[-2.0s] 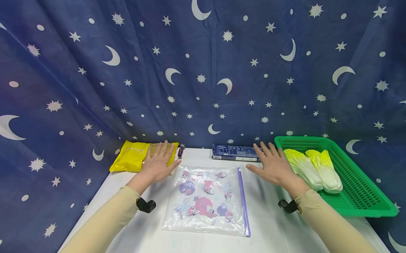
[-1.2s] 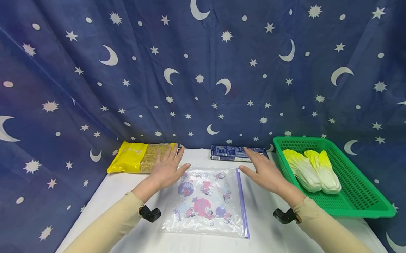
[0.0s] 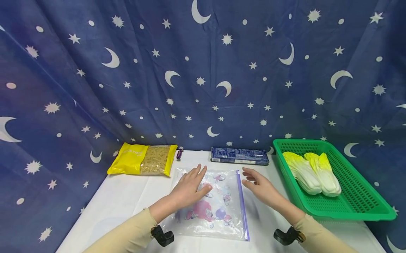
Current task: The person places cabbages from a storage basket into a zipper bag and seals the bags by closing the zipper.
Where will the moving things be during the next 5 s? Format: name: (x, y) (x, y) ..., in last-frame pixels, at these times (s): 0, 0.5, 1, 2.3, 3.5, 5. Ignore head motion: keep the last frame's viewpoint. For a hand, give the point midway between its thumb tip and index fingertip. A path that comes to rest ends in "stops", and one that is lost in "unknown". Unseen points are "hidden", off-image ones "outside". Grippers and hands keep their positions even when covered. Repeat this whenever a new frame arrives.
clear printed zipper bag: (206, 204) (206, 204) (206, 204) (205, 202) (205, 200) (212, 198)
left hand: (208, 176) (220, 185) (231, 197) (238, 195) (226, 192) (209, 177)
right hand: (242, 174) (243, 182) (245, 187) (249, 191) (238, 190) (244, 178)

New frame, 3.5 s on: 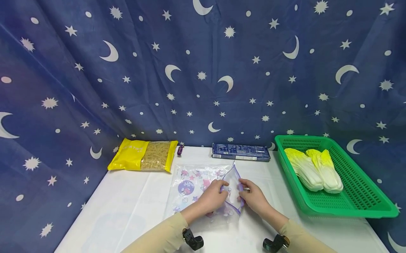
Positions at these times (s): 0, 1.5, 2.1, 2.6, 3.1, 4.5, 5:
clear printed zipper bag: (206, 197) (214, 195) (214, 194) (214, 193) (214, 193) (217, 192) (218, 193)
left hand: (227, 188) (210, 174) (212, 176) (209, 173) (213, 172) (214, 172) (218, 172)
right hand: (239, 186) (245, 175) stops

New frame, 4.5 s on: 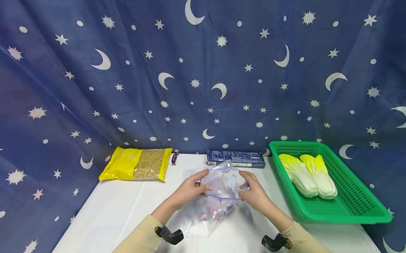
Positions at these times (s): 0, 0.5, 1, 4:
right hand: (240, 183) (240, 182) (261, 166) (321, 180)

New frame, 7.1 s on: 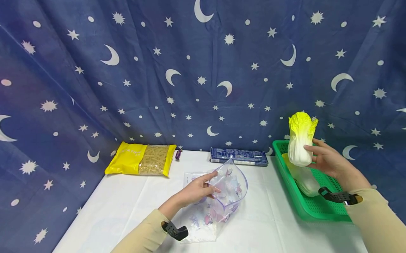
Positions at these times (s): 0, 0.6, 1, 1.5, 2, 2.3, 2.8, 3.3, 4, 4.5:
clear printed zipper bag: (216, 202) (215, 202) (215, 202) (213, 203) (211, 204) (210, 204) (208, 200) stops
yellow and white napa cabbage: (301, 139) (267, 147) (250, 155) (240, 168) (242, 179) (244, 185) (244, 191) (245, 192) (246, 190) (244, 188)
right hand: (307, 141) (272, 148) (256, 155) (246, 168) (245, 178) (246, 185) (247, 193) (249, 195) (243, 186) (243, 181)

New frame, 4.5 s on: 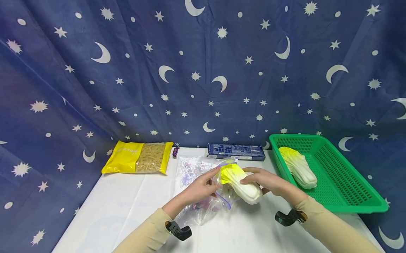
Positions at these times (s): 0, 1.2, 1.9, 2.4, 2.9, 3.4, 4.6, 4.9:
yellow and white napa cabbage: (241, 183) (233, 172) (232, 175) (230, 175) (228, 174) (228, 175) stops
right hand: (240, 176) (235, 167) (236, 173) (235, 170) (232, 171) (230, 176) stops

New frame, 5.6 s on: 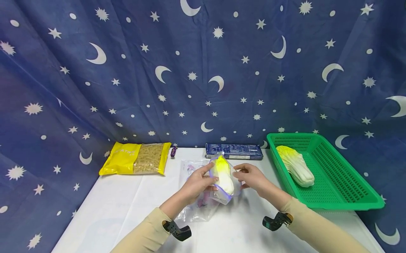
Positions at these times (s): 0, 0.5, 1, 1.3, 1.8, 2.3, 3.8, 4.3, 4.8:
clear printed zipper bag: (208, 193) (205, 192) (205, 192) (209, 189) (211, 188) (213, 184) (214, 170) (215, 166) (215, 164)
yellow and white napa cabbage: (223, 177) (221, 178) (218, 177) (216, 174) (215, 172) (216, 168) (215, 156) (214, 154) (214, 152)
left hand: (215, 172) (213, 171) (209, 171) (206, 169) (203, 167) (202, 163) (200, 147) (199, 144) (198, 140)
right hand: (233, 172) (234, 181) (232, 177) (232, 172) (232, 167) (232, 162) (232, 149) (231, 144) (230, 140)

